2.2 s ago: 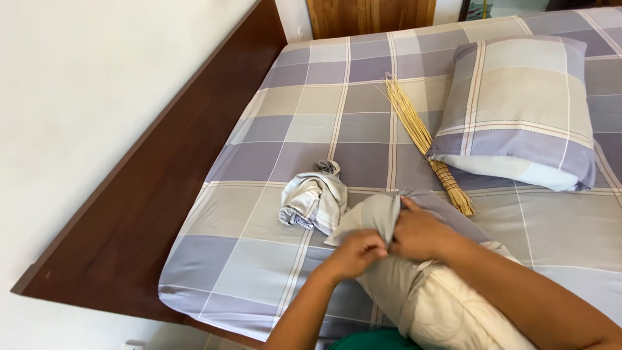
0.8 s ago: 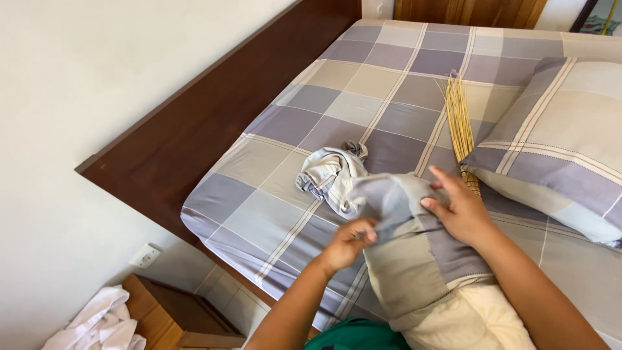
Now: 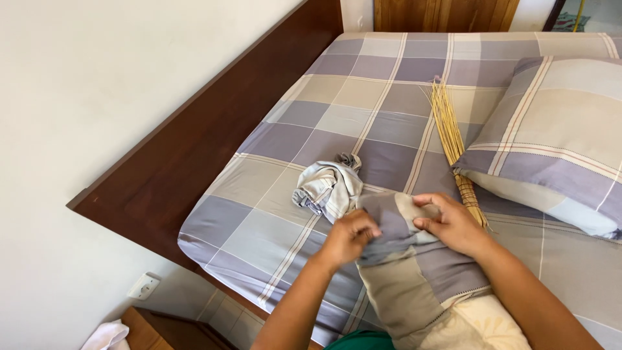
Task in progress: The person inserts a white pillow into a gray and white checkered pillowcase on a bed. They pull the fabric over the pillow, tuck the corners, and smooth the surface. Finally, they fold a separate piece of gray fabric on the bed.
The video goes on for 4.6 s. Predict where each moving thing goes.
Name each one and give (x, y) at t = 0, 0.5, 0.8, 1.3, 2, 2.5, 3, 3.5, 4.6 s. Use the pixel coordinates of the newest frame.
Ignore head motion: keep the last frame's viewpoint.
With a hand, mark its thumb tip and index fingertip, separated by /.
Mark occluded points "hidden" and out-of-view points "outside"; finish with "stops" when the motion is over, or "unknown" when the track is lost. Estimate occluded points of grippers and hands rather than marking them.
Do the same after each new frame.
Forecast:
white quilted pillow: (471, 326) (471, 323) (470, 325) (469, 324) (472, 328) (475, 325) (487, 330) outside outside
gray checkered pillowcase: (413, 258) (413, 260) (409, 261) (408, 261) (411, 265) (413, 269) (416, 263) (403, 271) (361, 279)
left hand: (377, 231)/(375, 230) (378, 246)/(373, 242) (384, 235)/(379, 231) (369, 237)/(369, 229) (369, 245)/(370, 233) (373, 272)/(372, 266) (359, 255)/(357, 252) (346, 235)/(377, 213) (334, 222)/(348, 220)
right hand: (416, 221)/(416, 203) (424, 233)/(430, 232) (409, 231)/(416, 223) (412, 237)/(414, 240) (406, 246)/(407, 240) (408, 274)/(404, 254) (420, 253)/(403, 220) (434, 258)/(443, 226) (427, 298)/(417, 301)

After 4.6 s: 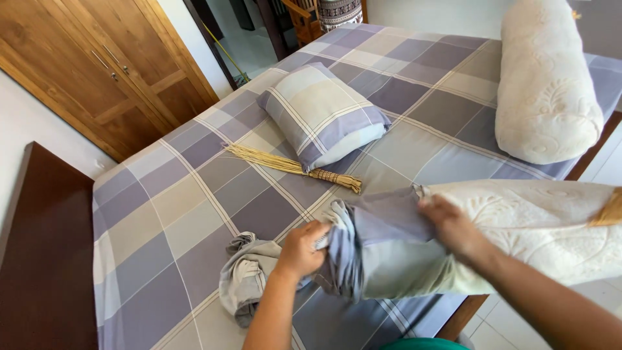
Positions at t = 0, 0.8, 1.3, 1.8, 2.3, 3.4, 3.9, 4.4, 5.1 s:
white quilted pillow: (515, 233) (516, 178) (504, 154) (440, 166) (449, 178) (504, 133) (474, 99) (467, 115) (442, 194)
gray checkered pillowcase: (389, 248) (391, 257) (392, 244) (346, 216) (353, 229) (402, 185) (372, 179) (366, 177) (340, 191)
left hand: (326, 244)/(334, 226) (300, 256)/(299, 241) (283, 271)/(275, 261) (312, 286)/(301, 272) (352, 316)/(335, 291) (281, 230)/(274, 213) (262, 217)/(252, 207) (263, 205)/(247, 207) (354, 250)/(332, 207)
right hand: (424, 204)/(422, 216) (433, 164)/(455, 155) (439, 138)/(452, 140) (423, 209)/(434, 202) (408, 240)/(416, 230) (492, 131)/(505, 105) (481, 152)/(474, 161) (438, 211)/(437, 204) (400, 198)/(398, 207)

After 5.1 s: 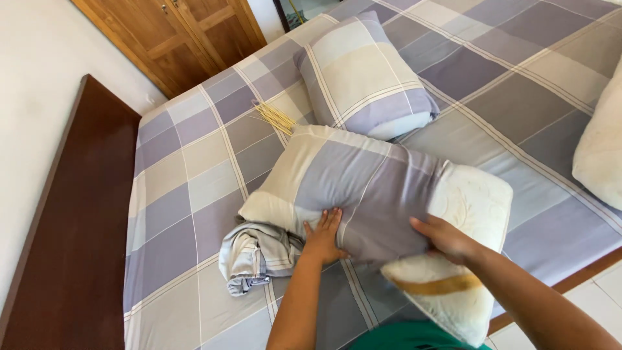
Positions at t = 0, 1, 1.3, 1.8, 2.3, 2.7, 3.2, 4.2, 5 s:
white quilted pillow: (465, 228) (534, 325) hidden hidden hidden hidden hidden hidden hidden
gray checkered pillowcase: (350, 194) (415, 249) (401, 255) (392, 232) (383, 218) (382, 219) (387, 212) (363, 256) (371, 256)
left hand: (349, 261)/(338, 210) (364, 290)/(359, 293) (309, 274)/(304, 265) (314, 263)/(313, 262) (300, 268)/(297, 267) (318, 278)/(321, 279) (299, 262)/(271, 261) (292, 256)/(268, 224) (290, 223)/(280, 213)
right hand: (414, 220)/(410, 228) (498, 267)/(489, 246) (434, 257)/(421, 226) (333, 233)/(320, 220) (324, 217)/(319, 215) (322, 223)/(311, 217) (328, 235)/(327, 230) (376, 291)/(344, 260) (319, 205)/(316, 204)

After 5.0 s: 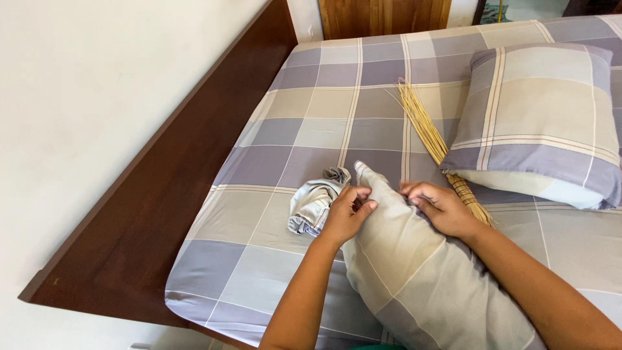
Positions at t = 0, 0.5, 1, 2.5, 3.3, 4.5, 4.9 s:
gray checkered pillowcase: (432, 277) (430, 276) (431, 279) (451, 277) (446, 283) (492, 256) (500, 257)
left hand: (375, 205)/(370, 191) (391, 231)/(387, 229) (390, 218)/(384, 211) (364, 261)/(362, 257) (355, 263)/(362, 258) (360, 243)/(362, 235) (372, 243)/(371, 242)
right hand: (410, 204)/(407, 202) (410, 205)/(404, 193) (416, 204)/(418, 207) (440, 194)/(450, 183) (408, 202)/(401, 188) (401, 260)/(395, 251) (411, 252)/(401, 224)

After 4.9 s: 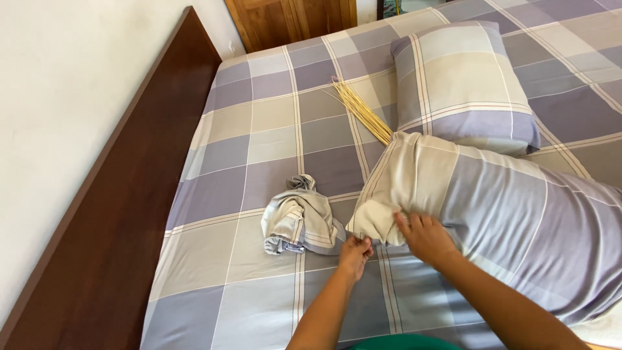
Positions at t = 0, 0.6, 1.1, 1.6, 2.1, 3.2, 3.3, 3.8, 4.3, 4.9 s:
white quilted pillow: hidden hidden hidden hidden hidden (577, 277) (576, 280) outside (614, 328) outside
gray checkered pillowcase: (491, 219) (485, 225) (444, 227) (435, 218) (425, 229) (426, 247) (423, 251) (456, 248) (431, 230) (476, 232)
left hand: (369, 238)/(368, 238) (367, 219)/(358, 206) (353, 220)/(349, 222) (337, 210)/(337, 212) (318, 216)/(301, 202) (298, 249)/(291, 233) (293, 266)/(293, 235) (336, 202)/(341, 184) (344, 175)/(344, 160) (317, 184)/(319, 171)
right hand: (413, 236)/(397, 212) (447, 223)/(415, 181) (372, 211)/(361, 181) (356, 232)/(332, 204) (365, 211)/(360, 204) (426, 278)/(409, 251) (448, 256)/(449, 223) (589, 270)/(614, 271) (513, 287)/(527, 295) outside

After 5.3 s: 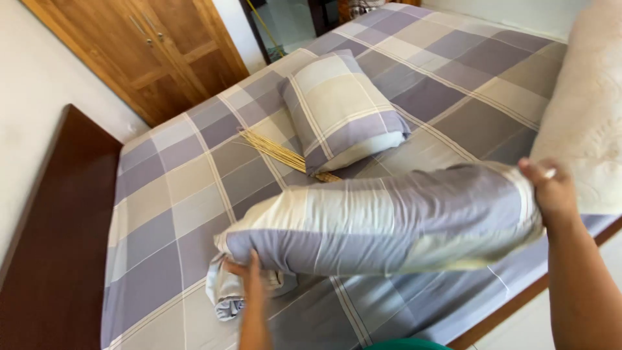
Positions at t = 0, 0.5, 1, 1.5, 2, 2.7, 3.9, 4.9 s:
white quilted pillow: (530, 204) (409, 196) (341, 243) (361, 253) (362, 264) (349, 289) (321, 252) (338, 267)
gray checkered pillowcase: (384, 222) (284, 205) (270, 211) (278, 214) (295, 210) (301, 213) (283, 181) (277, 199)
left hand: (254, 252)/(229, 258) (234, 236)/(215, 225) (312, 276)/(302, 257) (338, 271)/(336, 270) (357, 293)/(342, 258) (317, 273)/(318, 265) (282, 281)/(272, 268) (295, 283)/(289, 264)
right hand: (525, 162)/(568, 156) (386, 280)/(372, 259) (348, 270)/(340, 231) (340, 233)/(335, 216) (376, 213)/(371, 211) (366, 251)/(362, 234) (331, 256)/(321, 232) (343, 196)/(342, 193)

